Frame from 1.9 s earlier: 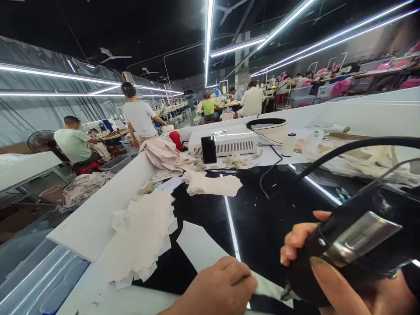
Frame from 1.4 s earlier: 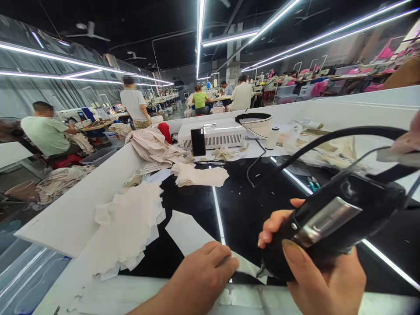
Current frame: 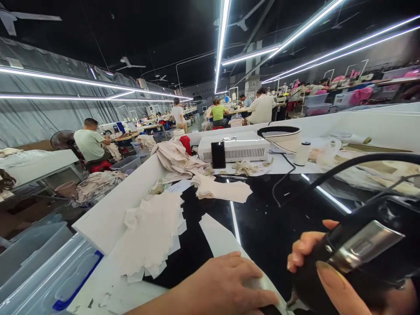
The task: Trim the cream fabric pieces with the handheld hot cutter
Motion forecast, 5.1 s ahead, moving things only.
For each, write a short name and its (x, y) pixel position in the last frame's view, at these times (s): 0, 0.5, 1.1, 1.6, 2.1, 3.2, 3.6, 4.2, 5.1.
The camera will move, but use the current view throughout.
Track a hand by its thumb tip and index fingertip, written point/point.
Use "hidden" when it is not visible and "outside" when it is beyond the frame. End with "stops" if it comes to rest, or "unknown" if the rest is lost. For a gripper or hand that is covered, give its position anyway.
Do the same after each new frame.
black handheld hot cutter: hidden (370, 258) (370, 258) (374, 260) (354, 236) (340, 228) (327, 227) (319, 222) (309, 218)
cream fabric piece: (233, 258) (230, 256) (227, 257) (232, 265) (232, 266) (236, 271) (234, 270) (230, 265) (229, 264)
left hand: outside/(274, 298) (255, 283)/(275, 286) (246, 290)/(265, 295) outside/(275, 304) outside/(275, 310) outside outside outside/(261, 300) outside/(264, 301)

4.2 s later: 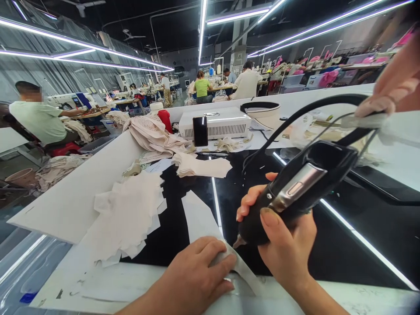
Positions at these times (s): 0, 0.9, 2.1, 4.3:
black handheld hot cutter: (297, 192) (288, 189) (286, 188) (333, 184)
cream fabric piece: (210, 236) (209, 235) (208, 237) (218, 243)
left hand: (239, 284)/(235, 260) (238, 278)/(238, 260) (238, 286)/(235, 262) (210, 211)/(209, 218)
right hand: (256, 202)/(266, 190) (250, 198)/(263, 176) (246, 198)/(257, 189) (288, 184)/(296, 173)

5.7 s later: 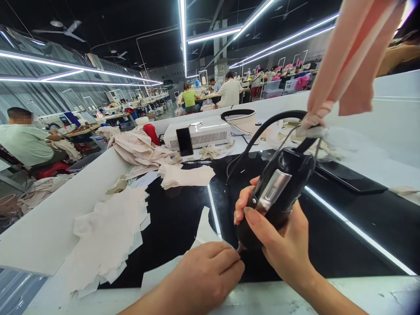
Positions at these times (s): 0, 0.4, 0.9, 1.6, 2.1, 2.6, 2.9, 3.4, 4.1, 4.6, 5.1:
black handheld hot cutter: (276, 197) (276, 196) (275, 197) (269, 187) (264, 189) (255, 185) (253, 185) (255, 187) (245, 185) (252, 193) (252, 192)
cream fabric piece: (205, 241) (206, 239) (206, 240) (212, 249) (214, 252) (214, 252) (215, 253) (215, 256) (216, 259) (202, 281) (200, 279)
left hand: (238, 266)/(242, 269) (226, 260)/(234, 258) (228, 264)/(234, 257) (221, 267)/(233, 258) (222, 267)/(235, 258) (222, 270)/(235, 258) (225, 275)/(235, 258) (218, 275)/(223, 253) (224, 285)/(225, 255) (204, 243)/(216, 245) (197, 244)/(212, 244)
right hand: (238, 202)/(253, 193) (238, 205)/(253, 196) (236, 205)/(252, 197) (234, 194)/(246, 182) (231, 196)/(242, 183) (223, 190)/(237, 177) (221, 192)/(235, 180) (222, 196)/(236, 182) (217, 192)/(229, 180) (219, 203)/(231, 188) (218, 203)/(232, 188)

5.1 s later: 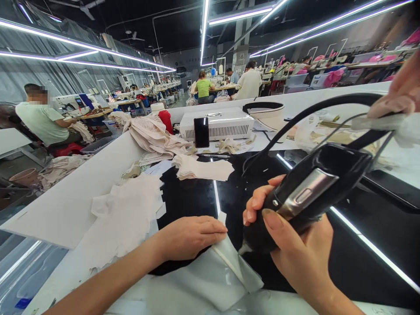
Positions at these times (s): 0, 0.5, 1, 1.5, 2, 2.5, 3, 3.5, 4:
black handheld hot cutter: (307, 196) (307, 197) (306, 197) (307, 197) (300, 190) (291, 183) (278, 180) (267, 176) (280, 169)
left hand: (211, 239)/(227, 241) (210, 241)/(227, 249) (208, 240)/(228, 247) (214, 248)/(232, 253) (217, 249)/(232, 255) (218, 249)/(234, 254) (211, 246)/(234, 253) (211, 246)/(233, 251) (216, 230)/(227, 226)
right hand: (258, 203)/(271, 188) (258, 203)/(271, 187) (258, 205)/(269, 187) (256, 204)/(271, 187) (253, 194)/(267, 180) (246, 188)/(261, 176) (237, 182)/(254, 175) (235, 179)/(251, 172) (253, 175)/(269, 170)

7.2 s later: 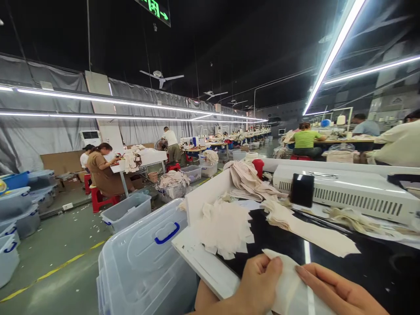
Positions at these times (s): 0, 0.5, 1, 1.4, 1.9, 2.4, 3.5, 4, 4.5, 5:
cream fabric piece: (292, 289) (298, 263) (302, 228) (300, 229) (299, 230) (297, 229) (291, 226) (292, 227) (293, 228) (299, 227)
left hand: (285, 253)/(283, 273) (276, 220)/(276, 238) (280, 198)/(274, 200) (279, 207)/(273, 205) (284, 207)/(276, 203) (289, 206)/(283, 201) unknown

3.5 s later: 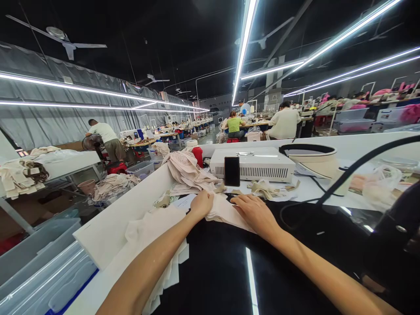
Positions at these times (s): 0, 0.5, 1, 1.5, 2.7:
right hand: (233, 208)/(232, 203) (230, 218)/(229, 212) (236, 214)/(229, 212) (235, 220)/(228, 213) (220, 272)/(212, 268)

